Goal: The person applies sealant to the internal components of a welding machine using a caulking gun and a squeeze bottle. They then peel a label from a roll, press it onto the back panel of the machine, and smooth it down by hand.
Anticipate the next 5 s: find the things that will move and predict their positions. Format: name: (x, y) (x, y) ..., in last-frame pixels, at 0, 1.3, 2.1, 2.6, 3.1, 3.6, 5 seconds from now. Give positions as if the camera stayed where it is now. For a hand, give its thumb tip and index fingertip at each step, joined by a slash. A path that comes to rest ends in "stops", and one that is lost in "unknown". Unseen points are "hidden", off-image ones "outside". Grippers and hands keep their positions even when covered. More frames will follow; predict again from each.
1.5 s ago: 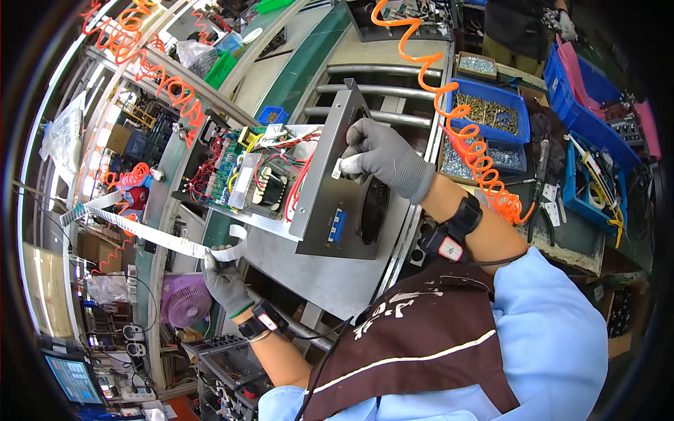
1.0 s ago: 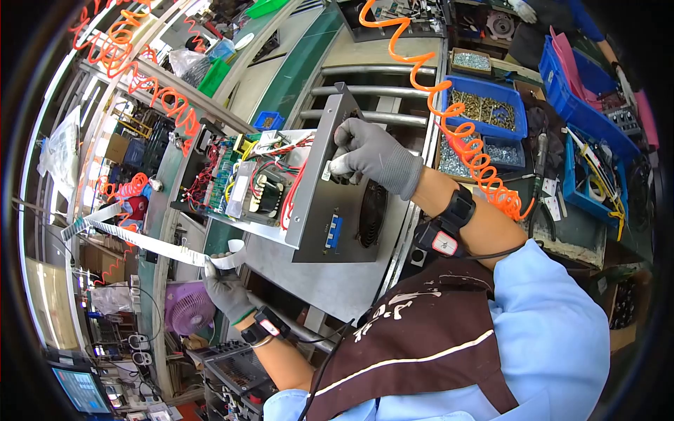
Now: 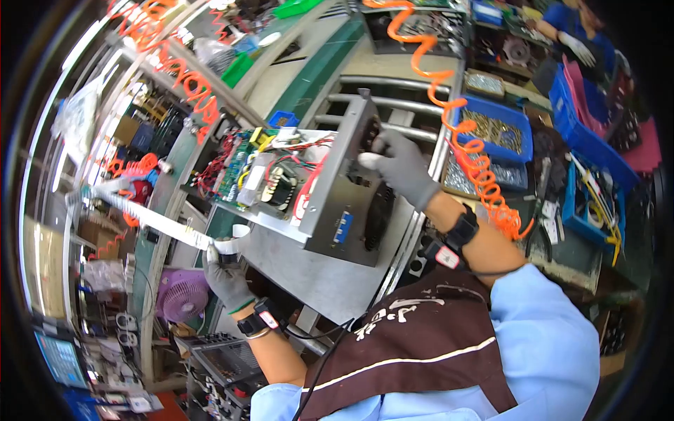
long white label strip: (153, 220) (154, 232) (151, 241) (147, 242) (141, 243) stops
left hand: (208, 249)/(214, 242) (202, 264)/(208, 261) (188, 266)/(199, 265) (187, 266)/(198, 266) (183, 268)/(195, 265) stops
right hand: (365, 161)/(380, 153) (197, 259)/(205, 256) (201, 264)/(204, 262) (193, 265)/(201, 265) (190, 261)/(197, 265) (189, 267)/(195, 267) (197, 259)/(198, 262)

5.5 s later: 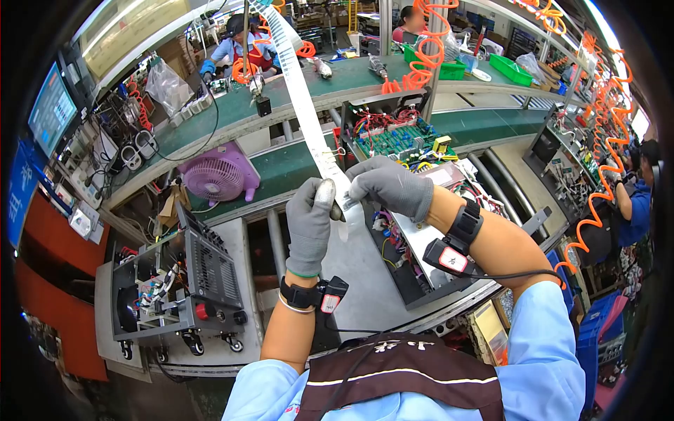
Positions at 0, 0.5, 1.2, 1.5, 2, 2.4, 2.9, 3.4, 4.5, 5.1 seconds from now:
left hand: (330, 184)/(338, 192) (332, 184)/(339, 195) (323, 185)/(332, 192) (318, 185)/(330, 189) (335, 191)/(338, 197) (335, 189)/(338, 197) (337, 186)/(339, 196) (330, 192)/(342, 193) (372, 295)/(356, 283) (485, 371)/(493, 365)
right hand: (355, 193)/(342, 193) (352, 195)/(345, 199) (351, 194)/(344, 199) (347, 196)/(343, 198) (347, 191)/(341, 196) (348, 193)/(342, 196) (351, 189)/(348, 195) (549, 114)/(524, 95) (500, 344)/(493, 350) (521, 385)/(524, 382)

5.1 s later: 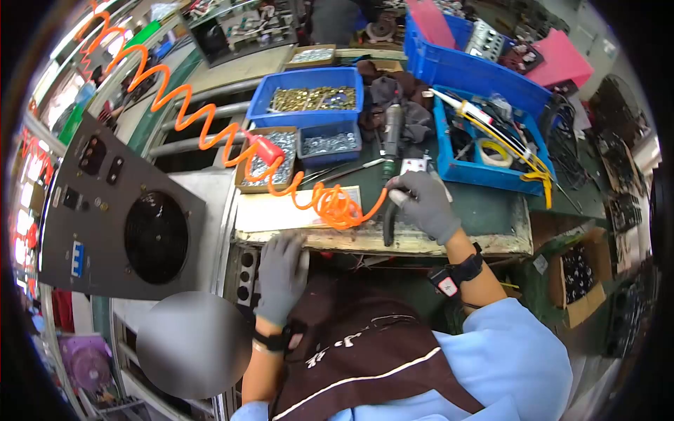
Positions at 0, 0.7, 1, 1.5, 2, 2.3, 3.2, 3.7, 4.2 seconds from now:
silver rectangular specification label: hidden hidden hidden (303, 218) (302, 222) (306, 221) (182, 252) (185, 280) (113, 268)
left hand: (308, 255)/(305, 238) (314, 226)/(290, 214) (315, 224)/(297, 209) (297, 231)/(290, 220) (300, 227)/(289, 219) (303, 227)/(292, 222) (188, 262)/(183, 262) (190, 306)/(179, 304) (205, 332)/(187, 337)
right hand: (392, 197)/(390, 188) (330, 163)/(327, 156) (390, 147)/(385, 145) (314, 215)/(313, 206) (313, 221)/(319, 213) (317, 220)/(323, 212) (309, 201)/(300, 187) (187, 263)/(192, 265) (109, 250)/(110, 246)

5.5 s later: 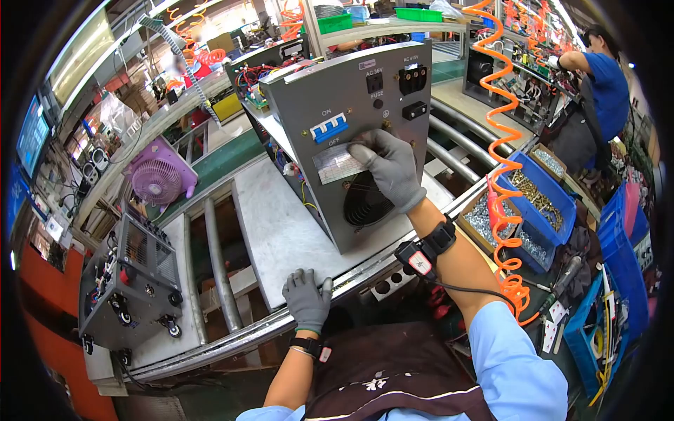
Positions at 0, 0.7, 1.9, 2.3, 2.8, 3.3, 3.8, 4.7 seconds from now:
silver rectangular specification label: (338, 163) (340, 165) (332, 161) (334, 159) (330, 160) (303, 174) (240, 213) (226, 241)
left hand: (328, 281)/(310, 271) (328, 281)/(309, 270) (329, 281)/(311, 271) (329, 281)/(311, 271) (322, 199)/(309, 181) (293, 212)/(283, 199) (242, 242)/(234, 229) (223, 256)/(217, 243)
right hand: (356, 148)/(354, 144) (357, 151)/(356, 148) (346, 152)/(353, 145) (344, 154)/(356, 145) (344, 156)/(347, 147) (321, 168)/(328, 164) (259, 203)/(268, 197) (242, 230)/(247, 223)

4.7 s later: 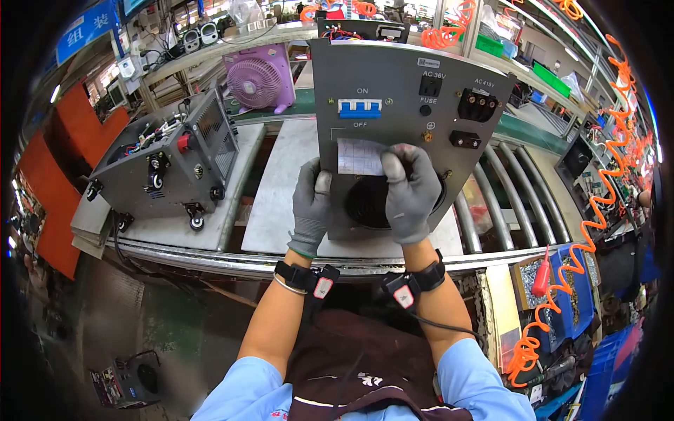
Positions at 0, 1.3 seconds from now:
silver rectangular specification label: (361, 158) (370, 144)
left hand: (326, 173)/(323, 159) (351, 137)/(337, 130)

